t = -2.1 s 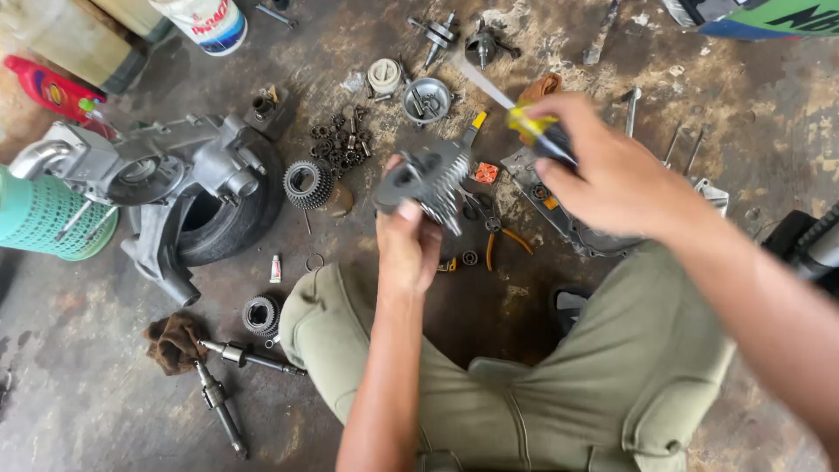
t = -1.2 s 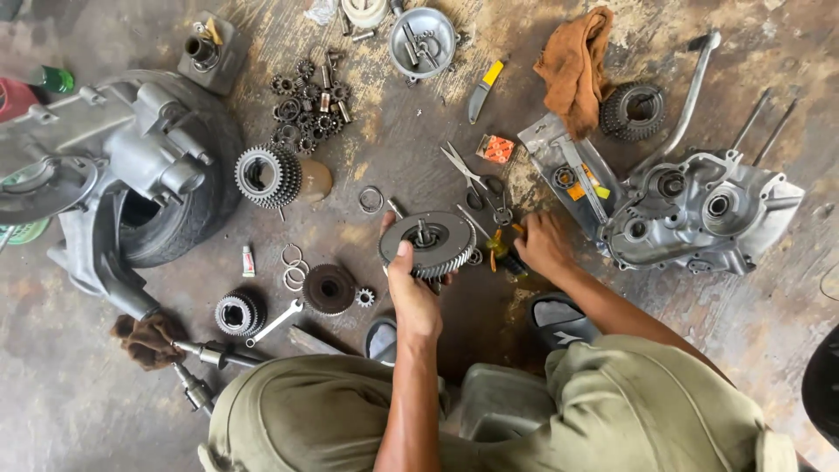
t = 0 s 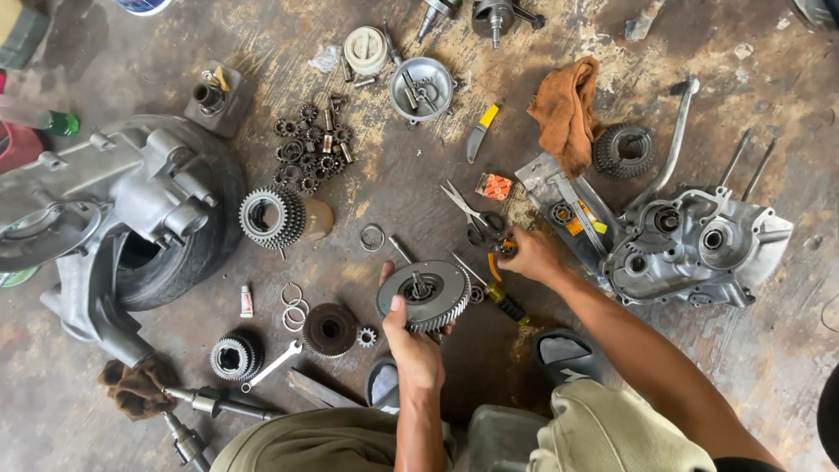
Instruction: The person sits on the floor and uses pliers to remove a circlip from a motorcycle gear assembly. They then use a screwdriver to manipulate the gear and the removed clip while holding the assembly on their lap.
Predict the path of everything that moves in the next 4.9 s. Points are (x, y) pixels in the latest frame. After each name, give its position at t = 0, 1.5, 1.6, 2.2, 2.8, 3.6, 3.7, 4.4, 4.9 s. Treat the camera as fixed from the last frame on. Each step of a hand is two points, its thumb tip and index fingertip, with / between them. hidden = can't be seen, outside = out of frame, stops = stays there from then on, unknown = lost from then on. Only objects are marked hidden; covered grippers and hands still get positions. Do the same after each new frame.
large steel gear assembly: (423, 295) (405, 355) (415, 331) (417, 299) (424, 310) (425, 363) (424, 379) (435, 392) (440, 391)
orange-handled circlip pliers: (499, 249) (534, 334) (542, 303) (489, 325) (540, 283) (529, 370) (516, 397) (499, 434) (498, 446)
left hand: (395, 302)/(389, 264) (348, 372)/(349, 283) (368, 347)/(356, 273) (391, 312)/(366, 265) (375, 314)/(376, 263) (360, 371)/(380, 288) (350, 394)/(382, 291) (367, 406)/(410, 298) (373, 402)/(415, 298)
right hand: (500, 254)/(509, 233) (554, 385)/(532, 304) (563, 356)/(537, 282) (513, 348)/(482, 321) (625, 290)/(576, 270) (579, 419)/(587, 314) (566, 444)/(563, 340) (557, 471)/(508, 378) outside/(512, 393)

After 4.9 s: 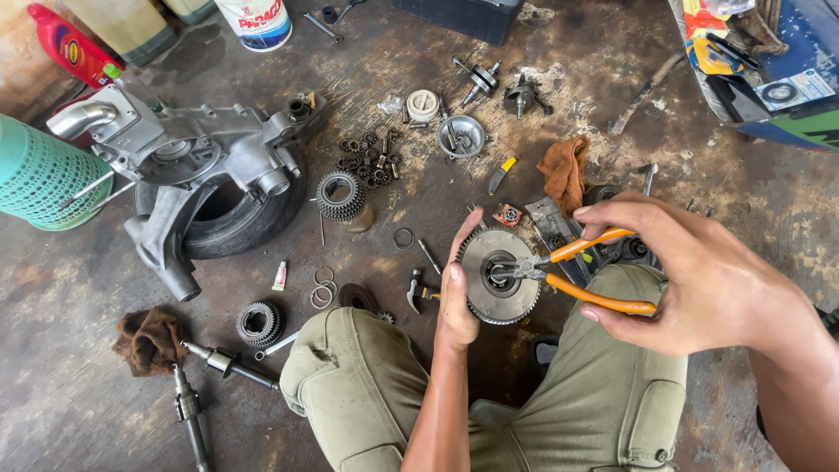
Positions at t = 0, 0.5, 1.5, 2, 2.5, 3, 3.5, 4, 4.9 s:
large steel gear assembly: (498, 277) (500, 277) (516, 275) (535, 289) (546, 295) (548, 296) stops
orange-handled circlip pliers: (566, 270) (565, 272) (564, 261) (579, 282) (589, 300) (593, 294) (588, 295) (576, 302) (579, 301)
left hand: (455, 266)/(479, 215) (457, 264)/(482, 215) (485, 271)/(492, 221) (510, 282)/(524, 239) (526, 290)/(535, 246) (502, 277)/(534, 243) (518, 276)/(539, 249) (527, 275)/(545, 251) (525, 279)/(544, 254)
right hand: (600, 312)/(590, 210) (596, 317)/(582, 220) (620, 269)/(624, 202) (620, 298)/(650, 248) (613, 311)/(646, 293) (635, 330)/(670, 266) (618, 328)/(662, 278) (597, 341)/(642, 310) (610, 319)/(650, 305)

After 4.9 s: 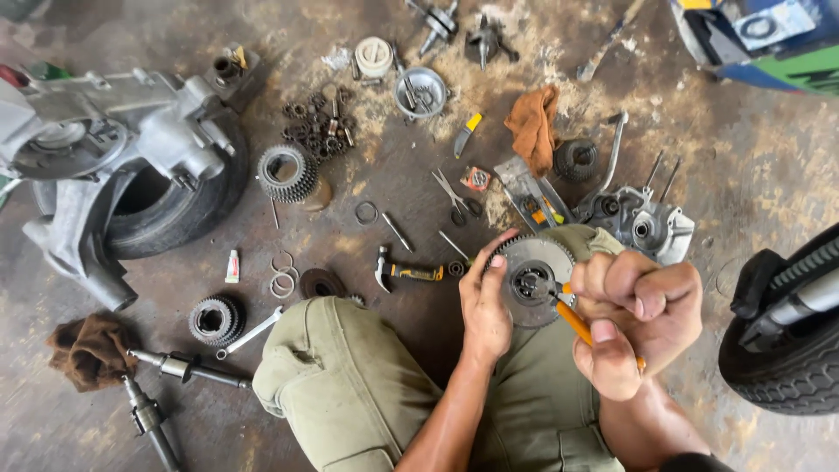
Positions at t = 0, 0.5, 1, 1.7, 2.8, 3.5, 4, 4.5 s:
left hand: (501, 266)/(518, 236) (504, 270)/(521, 236) (504, 272)/(523, 236) (511, 279)/(528, 241) (516, 279)/(535, 241) (511, 282)/(533, 240) (506, 274)/(532, 237) (504, 273)/(530, 236)
right hand: (602, 324)/(647, 308) (614, 326)/(664, 291) (588, 370)/(639, 314) (604, 352)/(652, 339) (625, 327)/(669, 287) (631, 352)/(673, 277) (610, 352)/(648, 282) (595, 340)/(642, 298)

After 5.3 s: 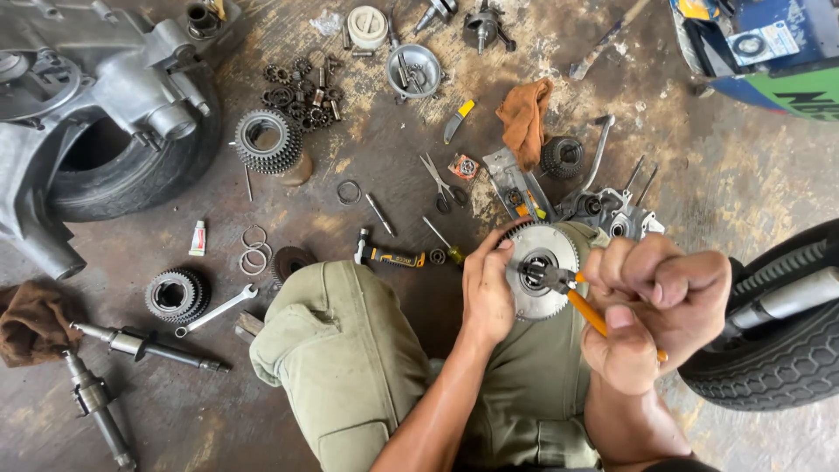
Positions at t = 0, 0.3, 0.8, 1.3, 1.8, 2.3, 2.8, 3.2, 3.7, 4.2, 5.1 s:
orange-handled circlip pliers: (578, 291) (580, 290) (585, 289) (588, 291) (594, 292) (594, 290) (596, 293) (598, 282) (602, 285) (598, 295) (606, 317)
right hand: (618, 305)/(668, 296) (623, 301)/(674, 292) (632, 300)/(684, 291) (637, 309)/(685, 301) (640, 329)/(686, 264) (635, 326)/(689, 258) (639, 314)/(699, 282) (654, 270)/(703, 287) (637, 312)/(709, 254) (639, 326)/(695, 295) (643, 350)/(694, 347)

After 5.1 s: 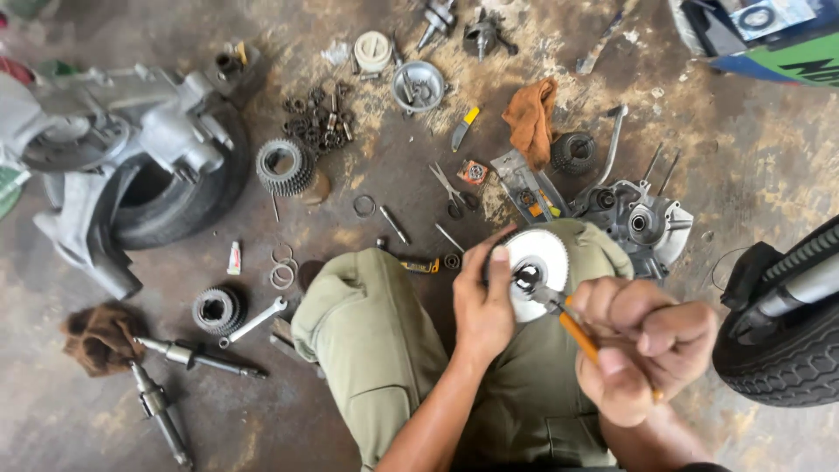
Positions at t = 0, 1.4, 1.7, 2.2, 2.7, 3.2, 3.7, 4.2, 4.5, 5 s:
large steel gear assembly: (528, 274) (516, 263) (535, 266) (527, 254) (499, 246) (512, 255) (530, 266) (535, 249) stops
orange-handled circlip pliers: (569, 316) (706, 254) (688, 261) (554, 260) (576, 211) (594, 219) (560, 248) (564, 221) (608, 233) (627, 247)
yellow and black screwdriver: (455, 243) (455, 243) (455, 243) (455, 243) (455, 243) (455, 243) (455, 243) (455, 243) (455, 243) (487, 257)
left hand: (504, 256)/(513, 232) (460, 257)/(444, 231) (475, 256)/(462, 227) (484, 243)/(463, 215) (465, 242)/(451, 211) (484, 247)/(474, 224) (488, 256)/(475, 241) (453, 194)/(450, 192) (456, 276)/(470, 249) (459, 274)/(463, 270)
right hand: (606, 347)/(655, 343) (800, 242)/(837, 152) (753, 230)/(743, 190) (543, 216)/(526, 211) (538, 208)/(536, 182) (562, 213)/(555, 177) (536, 251)/(527, 224) (541, 250)/(527, 225) (568, 257)/(554, 227) (589, 291)/(561, 238)

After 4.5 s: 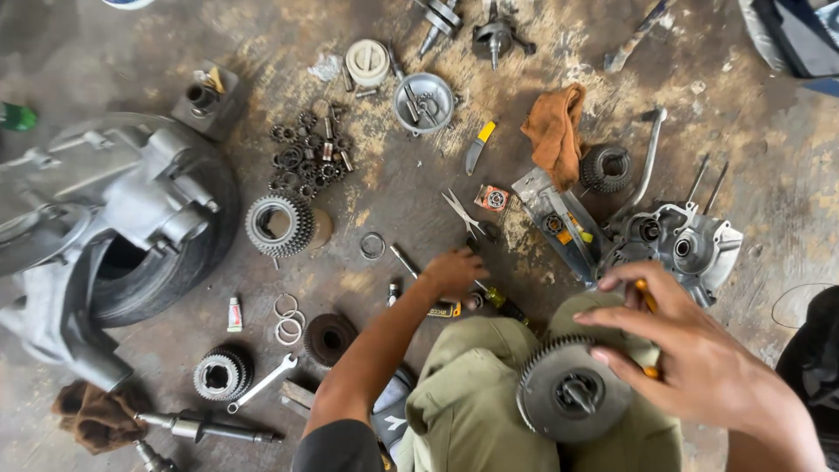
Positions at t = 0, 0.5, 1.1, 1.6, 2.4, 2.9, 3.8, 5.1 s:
orange-handled circlip pliers: (650, 334) (675, 354) (764, 359) outside outside (604, 450) (569, 447) (563, 436)
yellow and black screwdriver: (497, 299) (501, 305) (441, 216) outside hidden hidden hidden outside
left hand: (469, 306)/(483, 275) (472, 302)/(476, 297) (413, 224)/(414, 198) (371, 416)/(358, 334) outside/(325, 381) outside/(312, 435) outside/(375, 453) outside/(491, 436)
right hand: (600, 357)/(581, 321) (627, 403)/(591, 336) (798, 375)/outside outside outside/(725, 432) outside/(657, 408) outside/(626, 461) (585, 452)/(615, 450)

